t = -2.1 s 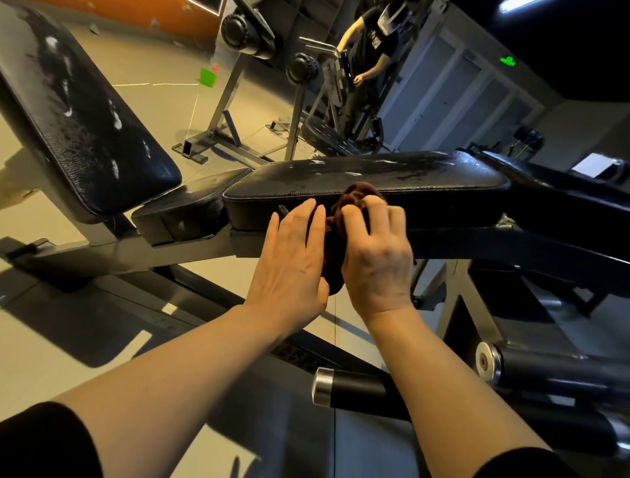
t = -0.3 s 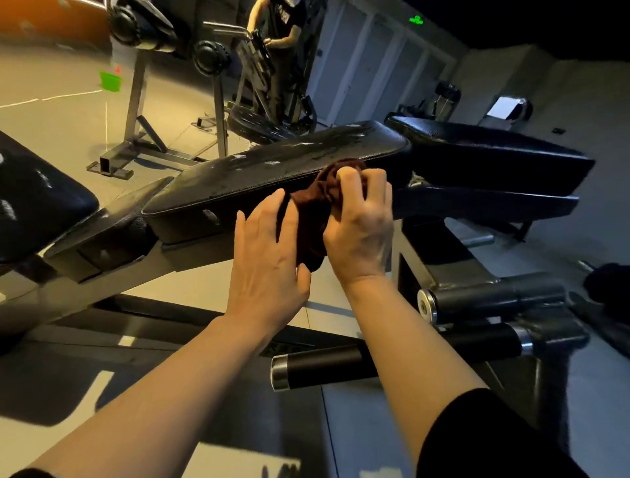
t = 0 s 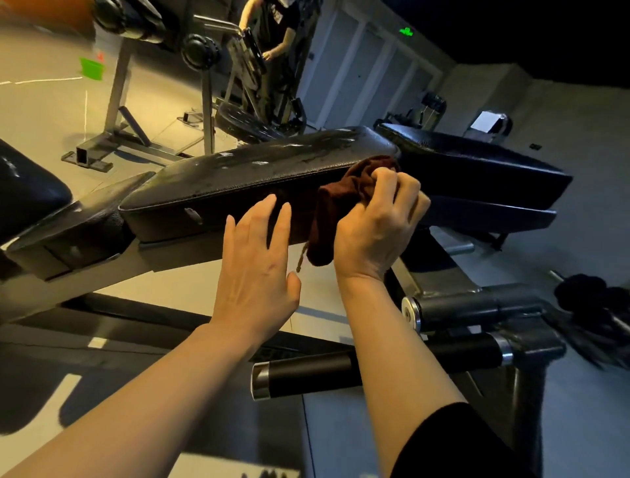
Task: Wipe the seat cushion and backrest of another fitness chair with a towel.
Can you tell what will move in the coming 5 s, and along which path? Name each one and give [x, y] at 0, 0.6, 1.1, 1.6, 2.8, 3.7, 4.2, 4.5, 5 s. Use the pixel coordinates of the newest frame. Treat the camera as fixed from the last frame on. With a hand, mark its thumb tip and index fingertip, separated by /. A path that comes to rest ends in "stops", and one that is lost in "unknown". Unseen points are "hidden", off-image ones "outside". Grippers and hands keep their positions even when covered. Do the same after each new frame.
dark reddish-brown towel: [346, 197] [345, 198] [319, 202] [262, 210] [266, 217] [171, 249] [206, 228] [181, 231] [166, 228]
left hand: [290, 273]/[281, 205] [258, 282]/[246, 207] [248, 276]/[230, 199] [252, 279]/[238, 201] [250, 250]/[224, 185] [167, 260]/[156, 233] [215, 241]/[197, 217] [184, 240]/[160, 216] [174, 239]/[151, 214]
right hand: [376, 194]/[368, 177] [369, 191]/[364, 178] [347, 188]/[348, 176] [267, 203]/[269, 190] [270, 213]/[272, 199] [247, 248]/[254, 195] [219, 245]/[233, 183] [222, 254]/[234, 182] [226, 259]/[233, 183]

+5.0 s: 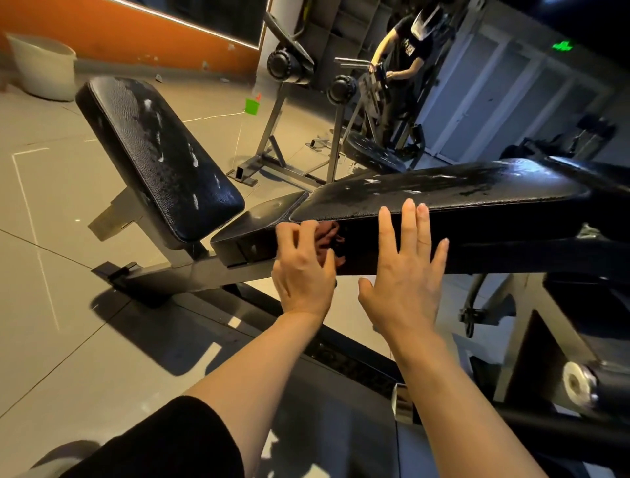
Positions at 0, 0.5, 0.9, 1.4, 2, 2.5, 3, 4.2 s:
dark reddish-brown towel: [326, 241] [346, 237] [335, 244] [322, 229] [334, 235] [313, 239] [334, 233] [338, 235]
left hand: [329, 251]/[318, 228] [349, 244]/[336, 222] [337, 237]/[322, 226] [341, 242]/[324, 227] [335, 256]/[332, 231] [300, 255]/[297, 235] [341, 248]/[328, 224] [342, 246]/[329, 225]

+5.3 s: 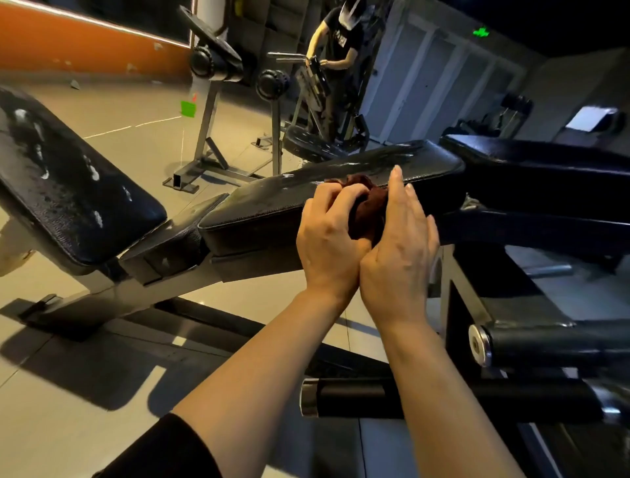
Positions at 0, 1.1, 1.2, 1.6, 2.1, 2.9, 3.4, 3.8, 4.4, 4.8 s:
dark reddish-brown towel: [364, 202] [331, 211] [309, 217] [250, 235] [200, 235] [259, 231] [333, 216] [381, 206] [419, 209] [295, 224]
left hand: [374, 215]/[359, 188] [332, 225]/[328, 198] [309, 237]/[304, 209] [247, 261]/[242, 230] [208, 244]/[188, 222] [274, 240]/[251, 220] [341, 228]/[324, 204] [394, 218]/[378, 190] [425, 217]/[416, 191] [301, 239]/[305, 203]
right hand: [380, 229]/[402, 170] [357, 257]/[361, 189] [340, 262]/[333, 199] [294, 265]/[279, 203] [279, 264]/[265, 203] [329, 258]/[317, 196] [392, 243]/[389, 178] [416, 242]/[435, 173] [433, 246]/[466, 182] [310, 260]/[309, 190]

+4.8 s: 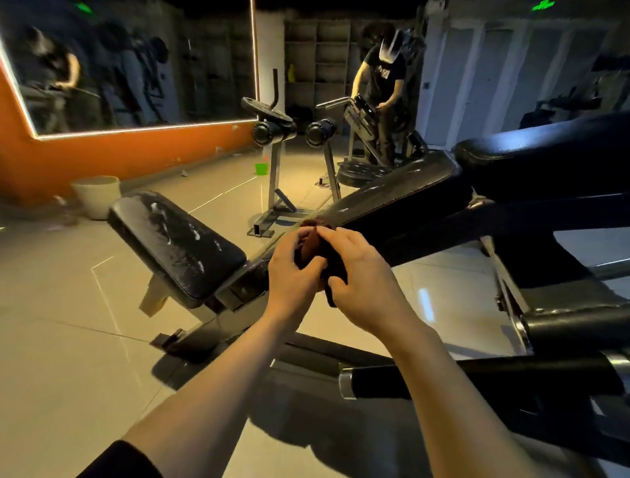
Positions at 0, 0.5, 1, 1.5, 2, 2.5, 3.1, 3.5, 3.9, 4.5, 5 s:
dark reddish-brown towel: [315, 246] [209, 288] [247, 304] [238, 296] [228, 297] [226, 300] [229, 295] [229, 293] [241, 272] [240, 298] [231, 307]
left hand: [324, 257]/[321, 229] [217, 289]/[217, 277] [214, 301]/[222, 282] [212, 314]/[231, 276] [206, 320]/[229, 278] [206, 320]/[228, 280] [201, 316]/[226, 280] [202, 309]/[225, 277] [204, 310]/[227, 278] [204, 312]/[227, 278] [197, 314]/[222, 281]
right hand: [329, 272]/[319, 220] [217, 297]/[212, 264] [247, 307]/[255, 284] [238, 294]/[244, 287] [229, 305]/[234, 288] [227, 300]/[231, 292] [233, 293]/[239, 286] [230, 297]/[234, 285] [226, 279]/[239, 273] [242, 303]/[247, 289] [231, 312]/[233, 296]

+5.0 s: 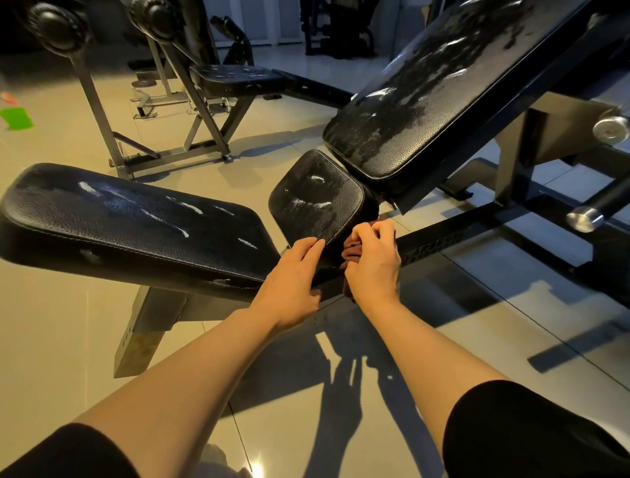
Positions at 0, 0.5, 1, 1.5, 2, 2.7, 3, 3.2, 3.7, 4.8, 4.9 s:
dark reddish-brown towel: [352, 253] [336, 267] [336, 278] [336, 254] [324, 258] [104, 325] [37, 323] outside [68, 261] [98, 283] [29, 262]
left hand: [321, 287]/[324, 231] [312, 294]/[320, 240] [314, 293]/[320, 238] [323, 292]/[323, 241] [323, 270]/[315, 224] [99, 317]/[78, 291] [7, 314]/outside outside [81, 263]/[45, 235] [52, 289]/[47, 276] outside
right hand: [354, 259]/[350, 239] [336, 277]/[329, 257] [335, 285]/[324, 260] [348, 254]/[339, 243] [330, 255]/[314, 237] [133, 343]/[52, 300] [118, 285]/[73, 248] [136, 276]/[97, 234] [128, 293]/[98, 230] [147, 287]/[102, 231] [148, 287]/[104, 230]

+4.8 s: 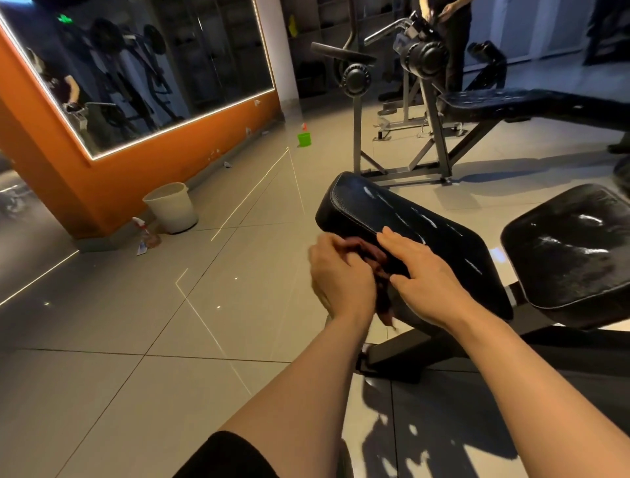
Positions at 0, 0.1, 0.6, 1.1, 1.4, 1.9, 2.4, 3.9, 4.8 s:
dark reddish-brown towel: [366, 258] [340, 232] [355, 256] [374, 257] [330, 232] [360, 249] [398, 273] [309, 217] [406, 279]
left hand: [342, 253]/[344, 244] [320, 232]/[313, 223] [353, 259]/[347, 241] [381, 256]/[371, 242] [328, 229]/[312, 219] [352, 255]/[347, 238] [389, 266]/[387, 254] [321, 220]/[301, 207] [413, 291]/[410, 273]
right hand: [391, 273]/[377, 223] [392, 273]/[378, 223] [391, 274]/[377, 224] [394, 279]/[376, 226] [395, 274]/[379, 223] [439, 273]/[421, 235] [438, 285]/[421, 251] [394, 273]/[377, 248] [450, 287]/[424, 258]

